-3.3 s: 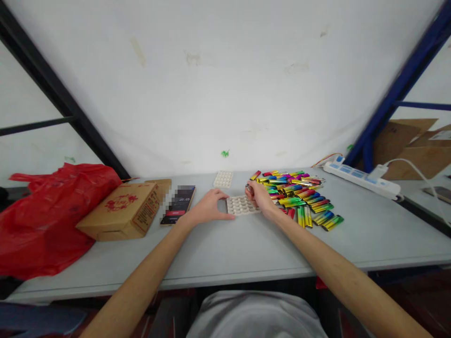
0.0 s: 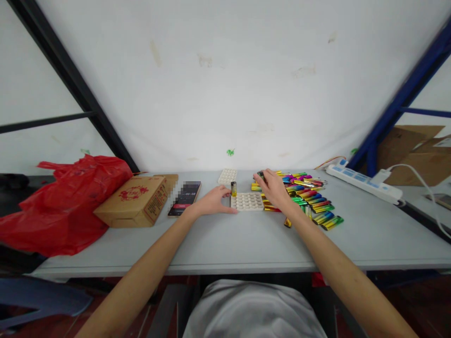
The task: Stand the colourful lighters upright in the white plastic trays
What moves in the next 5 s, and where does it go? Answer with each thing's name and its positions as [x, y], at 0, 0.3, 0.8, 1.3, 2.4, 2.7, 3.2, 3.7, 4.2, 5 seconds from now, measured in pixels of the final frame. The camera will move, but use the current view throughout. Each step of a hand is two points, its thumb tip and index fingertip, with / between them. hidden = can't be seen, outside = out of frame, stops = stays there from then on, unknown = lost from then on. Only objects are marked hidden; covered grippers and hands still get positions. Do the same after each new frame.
green and gold lighter: [263, 178] [256, 179] [255, 187] [254, 187] [237, 189] [236, 191] stops
right hand: [254, 175]/[260, 184] [249, 176]/[250, 185] [251, 176]/[255, 191] [252, 181]/[256, 194] [242, 188]/[240, 186] [239, 190]/[236, 188] [238, 192]/[234, 188] [252, 182]/[250, 184] [270, 185]/[268, 184] [267, 172]/[264, 170]

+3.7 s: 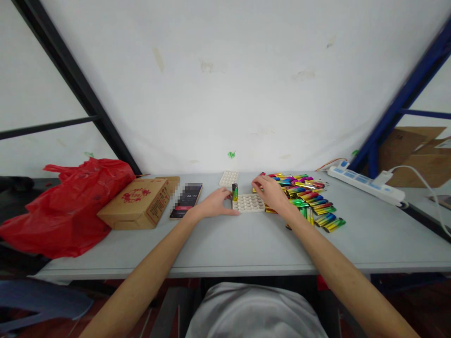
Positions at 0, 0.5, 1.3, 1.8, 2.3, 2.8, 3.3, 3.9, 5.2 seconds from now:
blue and gold lighter: hidden [272, 183] [267, 177] [259, 183] [256, 182] [256, 183] [256, 186] hidden [237, 195]
right hand: [253, 184]/[251, 186] [271, 187]/[269, 186] [268, 174]/[265, 172] [253, 181]/[257, 180] [251, 185]/[250, 179] [252, 178]/[254, 183] [255, 173]/[256, 194] unknown

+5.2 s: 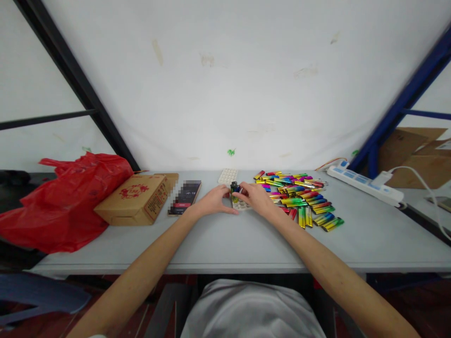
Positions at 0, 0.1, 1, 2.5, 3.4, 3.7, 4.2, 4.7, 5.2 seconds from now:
blue and gold lighter: hidden hidden [265, 186] [257, 183] [258, 185] [255, 183] [245, 189] [236, 196] [234, 197]
right hand: [232, 195]/[239, 195] [231, 196]/[237, 194] [264, 190]/[262, 188] [254, 174]/[252, 178] [250, 182]/[258, 190] [246, 181]/[253, 189] [240, 186]/[248, 195] [234, 198]/[240, 200] [249, 184]/[251, 188]

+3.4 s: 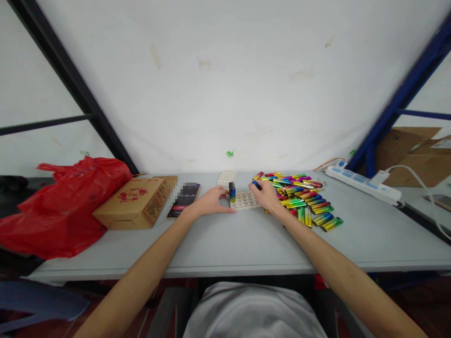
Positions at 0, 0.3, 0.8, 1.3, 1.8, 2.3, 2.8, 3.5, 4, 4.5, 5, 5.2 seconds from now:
blue and gold lighter: [256, 186] [254, 185] [244, 190] [236, 198] stops
red and gold lighter: hidden hidden hidden hidden hidden [258, 176] [258, 176] [257, 177] [261, 170] [254, 180] [254, 183] [250, 188]
right hand: [249, 184]/[257, 192] [245, 182]/[252, 191] [239, 188]/[247, 197] [233, 199]/[239, 202] [248, 186]/[250, 189] [273, 181]/[272, 178] [275, 183]/[273, 182] [251, 177]/[258, 175] [258, 171]/[255, 165] [248, 177]/[249, 174] [243, 178]/[253, 191] [240, 184]/[253, 195]

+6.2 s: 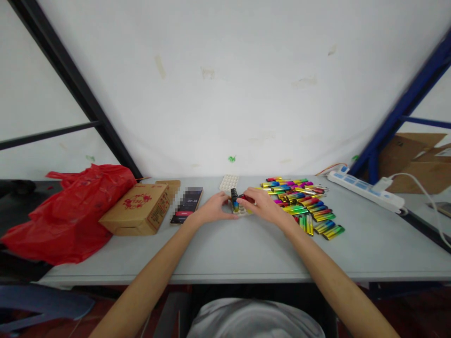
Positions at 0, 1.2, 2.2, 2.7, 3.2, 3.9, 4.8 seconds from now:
red and gold lighter: [245, 203] [236, 207] [236, 207] [236, 207] [231, 205] stops
magenta and gold lighter: [265, 191] [265, 191] [264, 194] [261, 190] [256, 189] [257, 193] [252, 192]
right hand: [238, 200]/[245, 206] [236, 206]/[245, 210] [262, 196]/[264, 194] [262, 191]/[262, 188] [256, 179]/[255, 186] [246, 187]/[256, 199] [244, 190]/[250, 197]

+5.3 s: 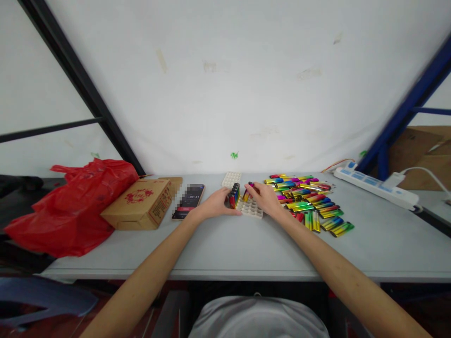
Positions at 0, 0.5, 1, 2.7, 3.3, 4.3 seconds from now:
right hand: [246, 186]/[251, 196] [244, 196]/[246, 196] [257, 185]/[255, 187] [252, 180]/[249, 189] [247, 186]/[257, 197] [248, 186]/[249, 191]

